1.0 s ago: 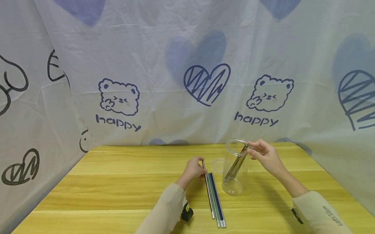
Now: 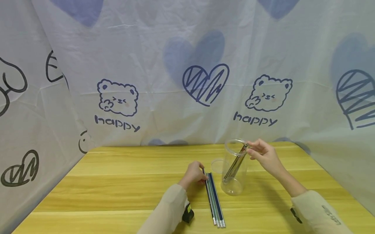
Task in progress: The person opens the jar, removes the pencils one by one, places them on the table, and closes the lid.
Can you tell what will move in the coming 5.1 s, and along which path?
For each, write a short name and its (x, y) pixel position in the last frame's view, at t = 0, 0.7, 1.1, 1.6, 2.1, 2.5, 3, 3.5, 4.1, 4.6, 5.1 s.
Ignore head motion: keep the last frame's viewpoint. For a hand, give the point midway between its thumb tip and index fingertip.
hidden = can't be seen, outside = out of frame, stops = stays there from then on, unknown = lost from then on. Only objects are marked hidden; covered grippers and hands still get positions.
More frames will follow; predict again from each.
left hand: (204, 170) (204, 173) (204, 173) (203, 171) (207, 158) (211, 149) (222, 141) (232, 143) (242, 148) stops

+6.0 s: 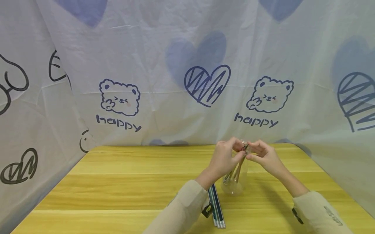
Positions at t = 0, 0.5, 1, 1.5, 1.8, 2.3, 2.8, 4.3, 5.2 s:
red pencil: (239, 168) (241, 166) (239, 160) (238, 155) (237, 154) (234, 146) (230, 141) (208, 127) (204, 145)
left hand: (240, 148) (241, 145) (236, 141) (236, 141) (235, 138) (228, 131) (222, 125) (196, 110) (193, 122)

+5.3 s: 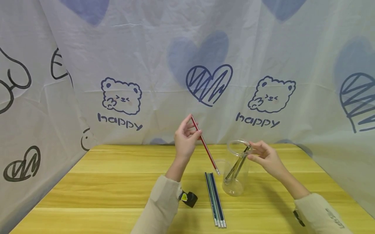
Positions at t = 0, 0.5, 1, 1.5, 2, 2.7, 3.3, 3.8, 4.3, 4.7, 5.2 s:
red pencil: (205, 145) (203, 153) (202, 163) (203, 171) (202, 179) (205, 186) (206, 191) (206, 194) (207, 197) stops
left hand: (195, 122) (194, 129) (196, 138) (197, 146) (197, 156) (200, 162) (203, 168) (202, 171) stops

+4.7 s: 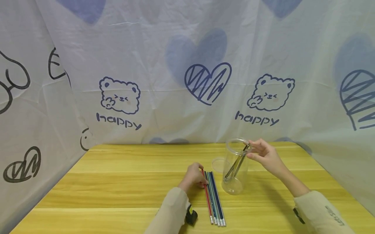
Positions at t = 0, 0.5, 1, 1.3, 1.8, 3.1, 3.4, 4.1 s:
left hand: (203, 172) (203, 172) (206, 163) (212, 155) (217, 144) (238, 152) stops

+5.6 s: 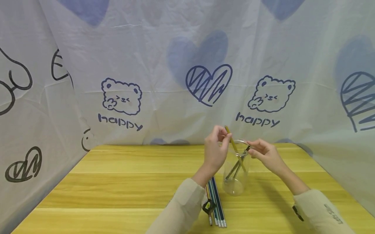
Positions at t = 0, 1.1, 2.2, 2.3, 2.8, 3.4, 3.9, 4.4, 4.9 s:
yellow pencil: (236, 150) (230, 143) (217, 132) (216, 132) (212, 148) (207, 158) (206, 169) (205, 176) (201, 182)
left hand: (226, 133) (220, 127) (203, 118) (202, 118) (204, 127) (201, 133) (202, 141) (201, 147) (198, 154)

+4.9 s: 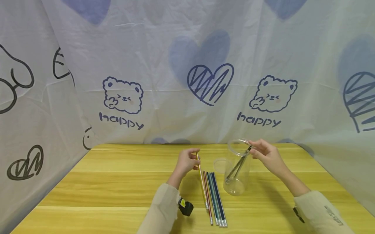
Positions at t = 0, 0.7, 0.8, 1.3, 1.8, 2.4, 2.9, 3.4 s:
yellow pencil: (202, 181) (202, 188) (202, 188) (204, 192) (204, 195) stops
left hand: (199, 153) (198, 161) (198, 162) (199, 167) (200, 171) (200, 173) (200, 167) (206, 156)

